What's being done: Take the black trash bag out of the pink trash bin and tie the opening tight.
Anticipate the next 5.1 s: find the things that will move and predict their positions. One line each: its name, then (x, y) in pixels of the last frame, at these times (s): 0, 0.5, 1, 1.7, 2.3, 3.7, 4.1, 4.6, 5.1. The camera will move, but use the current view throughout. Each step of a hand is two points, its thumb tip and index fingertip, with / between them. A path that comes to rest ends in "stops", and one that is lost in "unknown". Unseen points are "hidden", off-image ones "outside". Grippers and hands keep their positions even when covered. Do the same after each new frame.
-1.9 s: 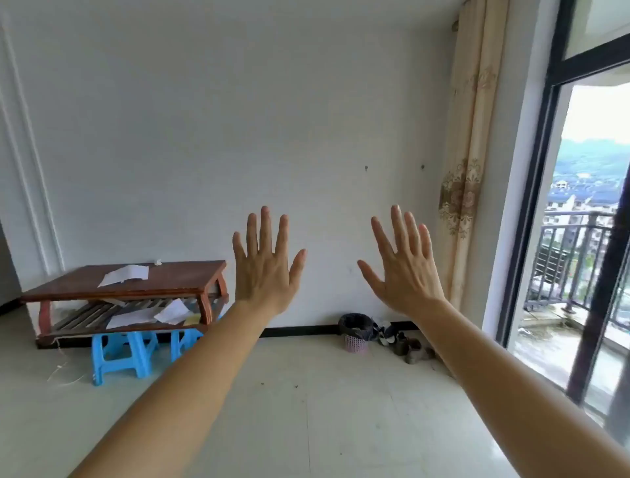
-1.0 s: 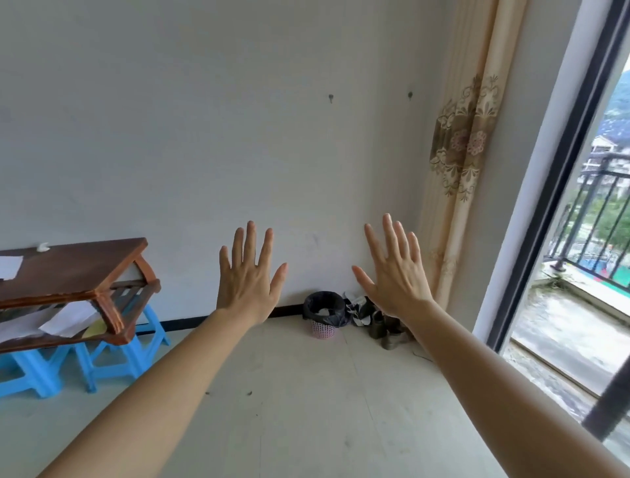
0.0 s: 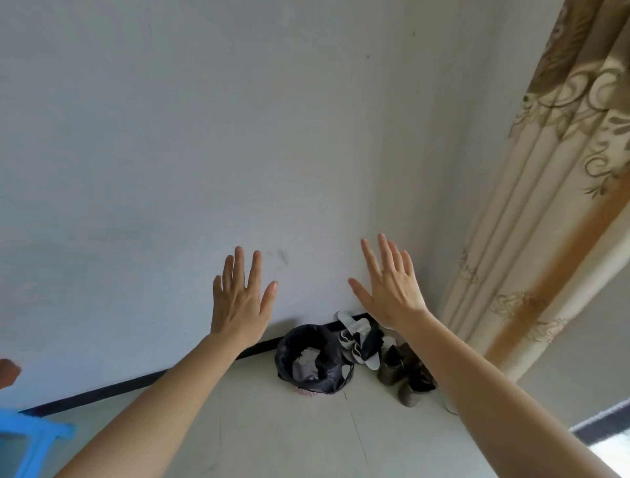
black trash bag: (312, 359) (312, 359) (312, 359) (310, 354) (305, 347) (291, 355) (286, 356) (250, 339) (225, 398)
pink perforated trash bin: (309, 389) (309, 389) (309, 389) (309, 389) (298, 376) (286, 368) stops
left hand: (271, 281)/(254, 252) (284, 303)/(272, 289) (273, 344)/(264, 338) (274, 360)/(277, 360) (284, 325)/(282, 329) (276, 337)/(268, 330) (255, 333)/(261, 337) (206, 320)/(212, 320) (191, 381)/(195, 379)
right hand: (352, 275)/(367, 237) (334, 304)/(345, 285) (324, 350)/(337, 337) (342, 362)/(341, 364) (317, 321)/(319, 326) (293, 341)/(311, 324) (286, 331)/(290, 329) (243, 299)/(246, 299) (223, 366)/(228, 371)

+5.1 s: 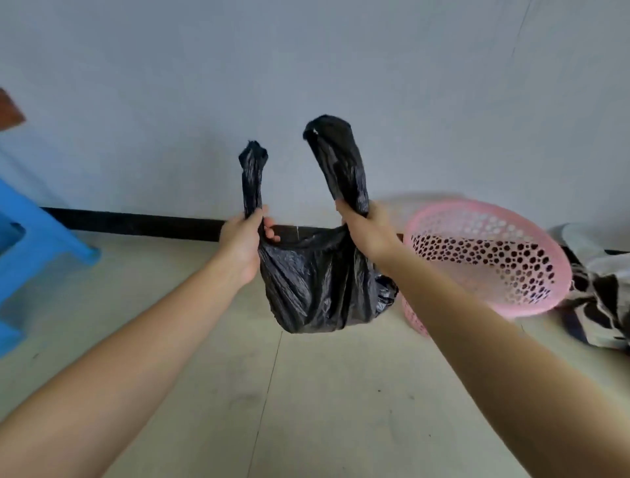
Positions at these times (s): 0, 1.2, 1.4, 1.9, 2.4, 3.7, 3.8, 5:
black trash bag: (320, 279) (312, 320) (315, 324) (325, 314) (314, 311) stops
left hand: (260, 213)/(269, 213) (309, 266)/(307, 264) (308, 258)/(314, 269) (313, 243)/(324, 263) (295, 239)/(301, 241) (280, 232)/(277, 255) (283, 232)/(281, 257) (288, 266)/(282, 293)
right hand: (339, 200)/(344, 220) (321, 273)/(325, 286) (312, 287)/(324, 298) (318, 214)/(312, 217) (335, 273)/(330, 283) (328, 244)/(314, 262) (327, 241)/(318, 256) (343, 264)/(342, 279)

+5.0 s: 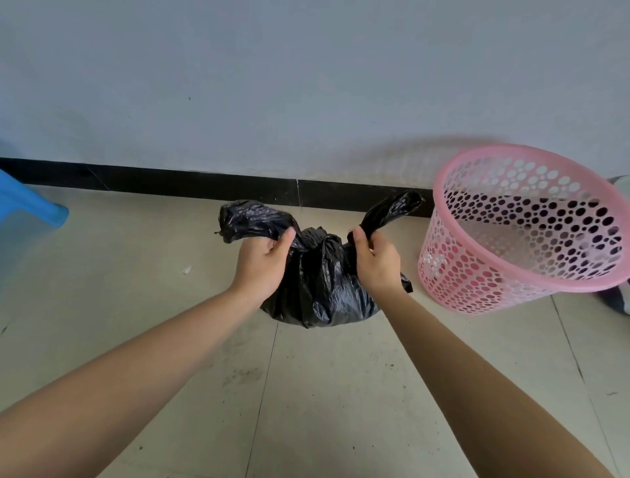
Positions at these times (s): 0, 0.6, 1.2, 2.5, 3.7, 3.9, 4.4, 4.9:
black trash bag: (319, 281) (315, 282) (325, 293) (315, 307) (312, 318) (312, 318) (311, 305) (297, 293)
left hand: (289, 231)/(283, 264) (273, 234)/(282, 244) (304, 267)/(303, 276) (284, 237)/(293, 254) (318, 259)/(317, 265) (308, 250)/(305, 270) (294, 233)/(310, 246) (294, 244)/(285, 254)
right hand: (357, 228)/(354, 245) (371, 246)/(361, 252) (358, 273)/(359, 279) (332, 240)/(321, 245) (317, 276)/(315, 281) (321, 250)/(324, 247) (364, 198)/(351, 219) (337, 247)/(336, 257)

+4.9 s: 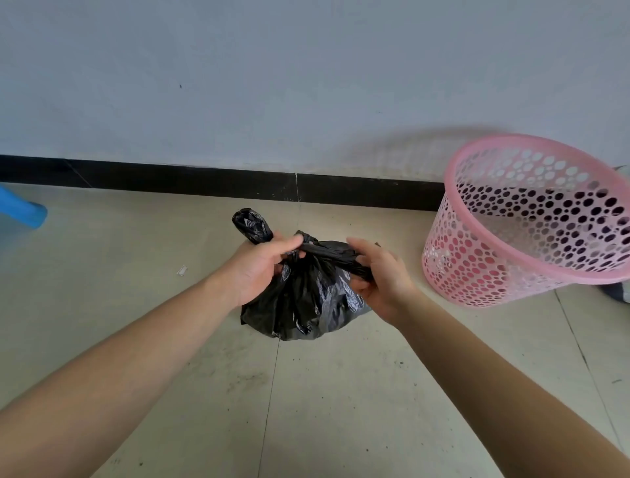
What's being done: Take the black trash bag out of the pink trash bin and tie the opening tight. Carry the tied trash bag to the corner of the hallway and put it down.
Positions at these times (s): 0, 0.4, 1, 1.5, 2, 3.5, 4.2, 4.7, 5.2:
black trash bag: (307, 294) (303, 278) (337, 297) (311, 324) (310, 315) (326, 312) (319, 193) hidden hidden
left hand: (302, 241)/(293, 253) (300, 257)/(265, 245) (306, 271)/(288, 252) (275, 252)/(272, 246) (287, 259)/(300, 242) (290, 275)/(280, 274) (262, 160)/(248, 159) unknown
right hand: (348, 244)/(346, 254) (327, 255)/(327, 272) (352, 247)/(338, 217) (325, 282)/(319, 282) (304, 276)/(310, 262) (360, 286)/(366, 275) (366, 145)/(388, 151) unknown

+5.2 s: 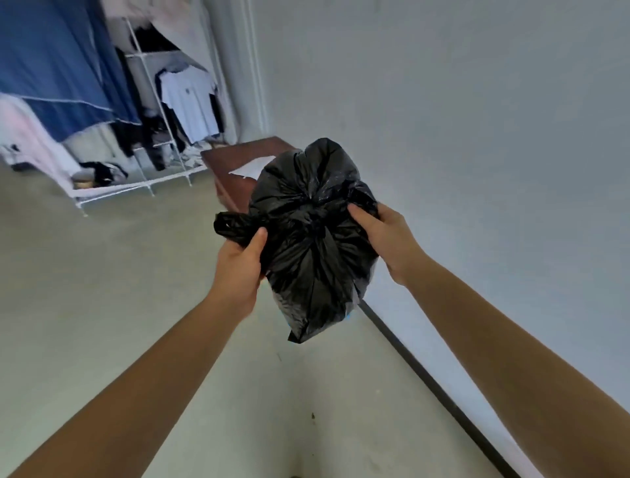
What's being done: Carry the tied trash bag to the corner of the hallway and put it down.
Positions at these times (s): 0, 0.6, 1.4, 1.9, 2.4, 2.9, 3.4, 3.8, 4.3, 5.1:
black trash bag: (313, 237) outside outside outside outside outside outside outside outside outside
left hand: (263, 230)/(268, 220) outside outside outside outside outside outside outside outside outside
right hand: (348, 206)/(345, 206) outside outside outside outside outside outside outside outside outside

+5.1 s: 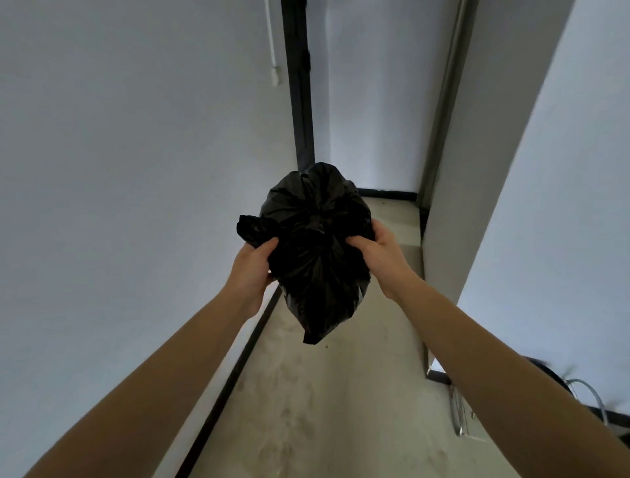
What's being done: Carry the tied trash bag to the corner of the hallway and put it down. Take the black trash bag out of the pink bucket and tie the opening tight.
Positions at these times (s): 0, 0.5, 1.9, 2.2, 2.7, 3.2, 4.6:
black trash bag: (316, 246) (284, 132) (314, 230) (309, 245) (311, 193) hidden hidden
left hand: (277, 237)/(281, 226) (270, 143)/(270, 138) (305, 234)/(306, 236) (302, 247)/(301, 249) (312, 178)/(310, 178) (363, 74)/(365, 66) (514, 172)/(557, 148)
right hand: (346, 238)/(350, 220) (308, 146)/(311, 137) (323, 231)/(322, 233) (317, 248)/(316, 248) (327, 180)/(330, 181) (379, 78)/(389, 70) (512, 220)/(570, 213)

